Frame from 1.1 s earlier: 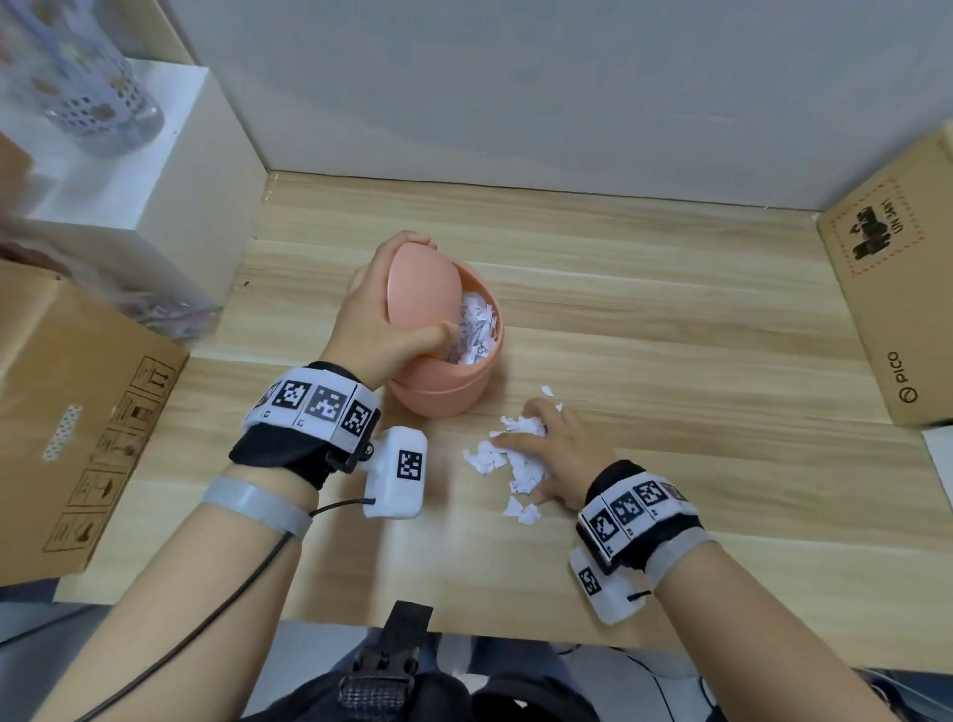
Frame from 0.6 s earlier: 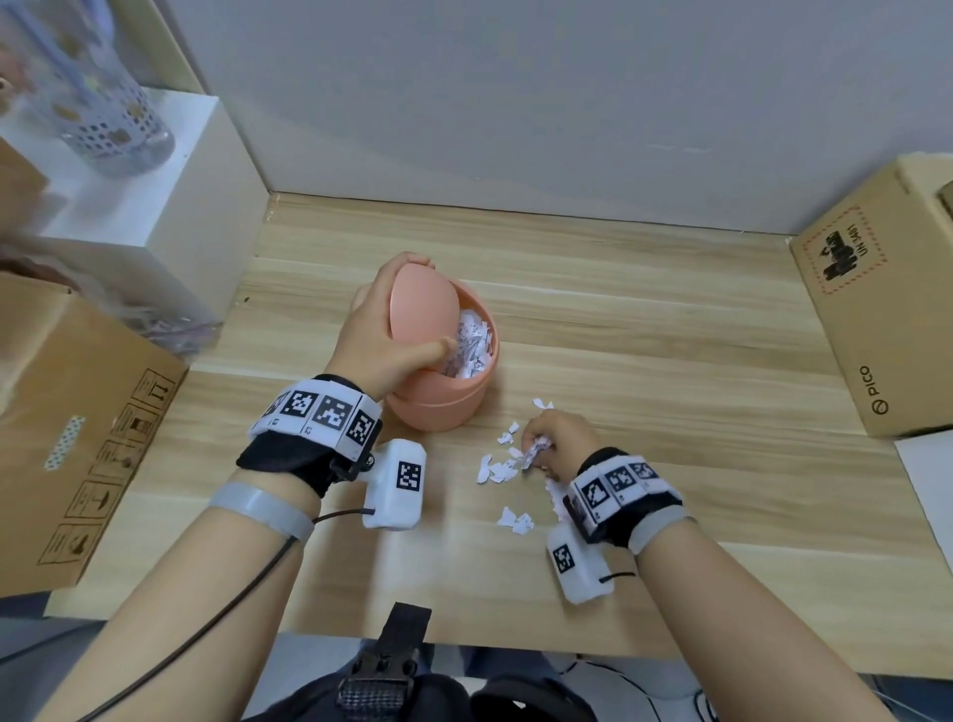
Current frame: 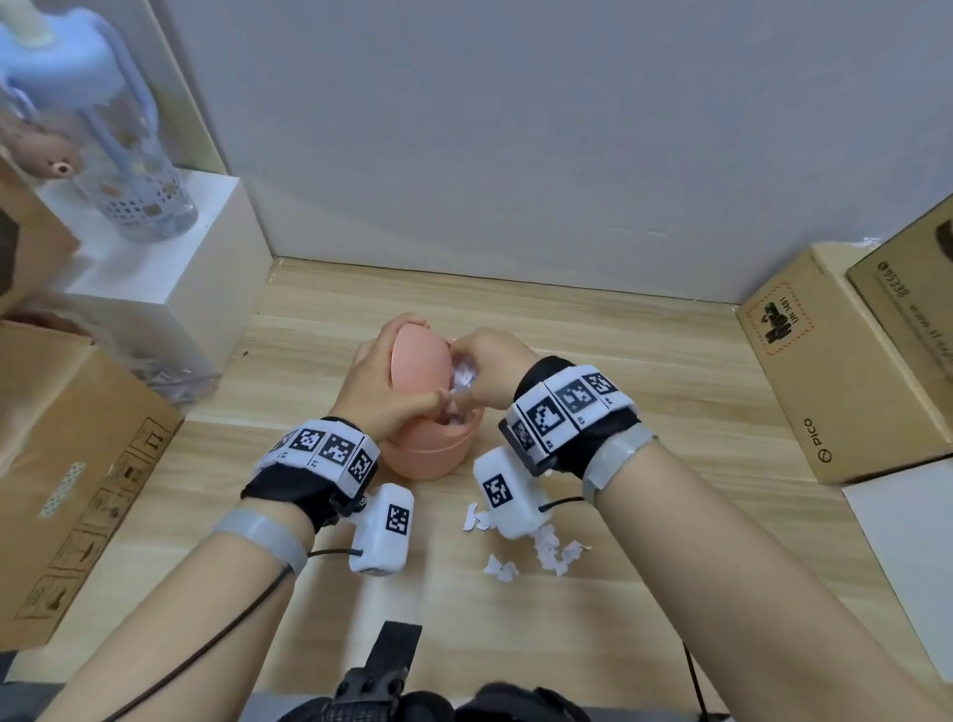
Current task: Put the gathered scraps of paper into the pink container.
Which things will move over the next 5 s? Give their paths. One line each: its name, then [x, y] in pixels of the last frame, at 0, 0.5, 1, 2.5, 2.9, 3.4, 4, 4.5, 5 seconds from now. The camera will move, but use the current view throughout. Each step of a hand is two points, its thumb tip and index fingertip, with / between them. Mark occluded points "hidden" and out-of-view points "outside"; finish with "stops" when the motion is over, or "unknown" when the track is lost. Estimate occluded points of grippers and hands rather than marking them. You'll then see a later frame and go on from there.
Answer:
bunch of white paper scraps: [548, 548] [548, 548] [548, 548] [499, 510] [518, 487] [469, 350] hidden hidden hidden
bunch of white paper scraps: hidden hidden hidden hidden hidden hidden [522, 494] [533, 512] [510, 490]
right hand: [448, 406]/[449, 380] [457, 450]/[450, 413] [460, 436]/[438, 430] [492, 560]/[475, 528] [513, 495]/[506, 499] [464, 372]/[463, 364] [513, 415]/[505, 384] [524, 533]/[527, 501] [494, 531]/[491, 471]

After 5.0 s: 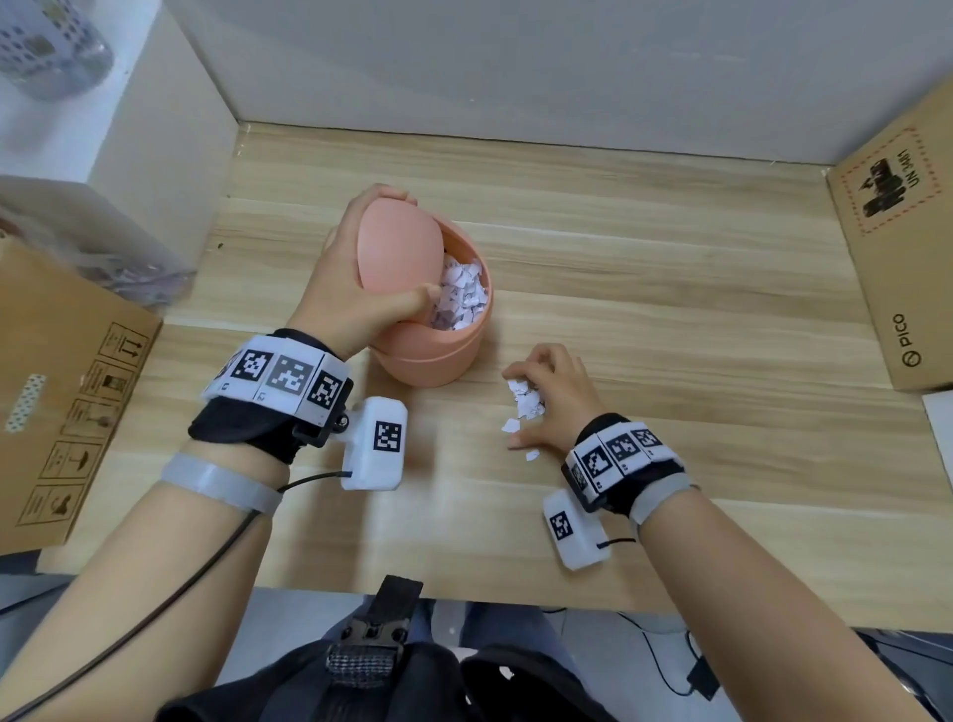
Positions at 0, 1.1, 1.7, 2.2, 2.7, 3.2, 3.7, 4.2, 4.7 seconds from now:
pink container lid: [399, 247] [395, 249] [395, 248] [399, 248] [398, 255] [400, 276] [400, 291] [371, 265] [420, 281]
bunch of white paper scraps: [524, 400] [461, 260] hidden hidden hidden hidden hidden hidden hidden
small white paper scrap: [532, 454] [532, 454] [532, 454] [532, 454] [533, 461] [504, 396] [465, 310] hidden hidden
left hand: [439, 291]/[413, 193] [441, 292]/[415, 188] [441, 291]/[415, 187] [440, 290]/[411, 192] [445, 297]/[412, 196] [444, 318]/[415, 215] [444, 334]/[424, 228] [401, 316]/[383, 196] [424, 263]/[434, 215]
right hand: [506, 442]/[504, 378] [448, 278]/[455, 249] [553, 361]/[547, 348] [542, 380]/[542, 383] [540, 456]/[535, 456] [547, 439]/[535, 449] [474, 314]/[463, 306] [431, 371]/[425, 346] [455, 317]/[460, 307]

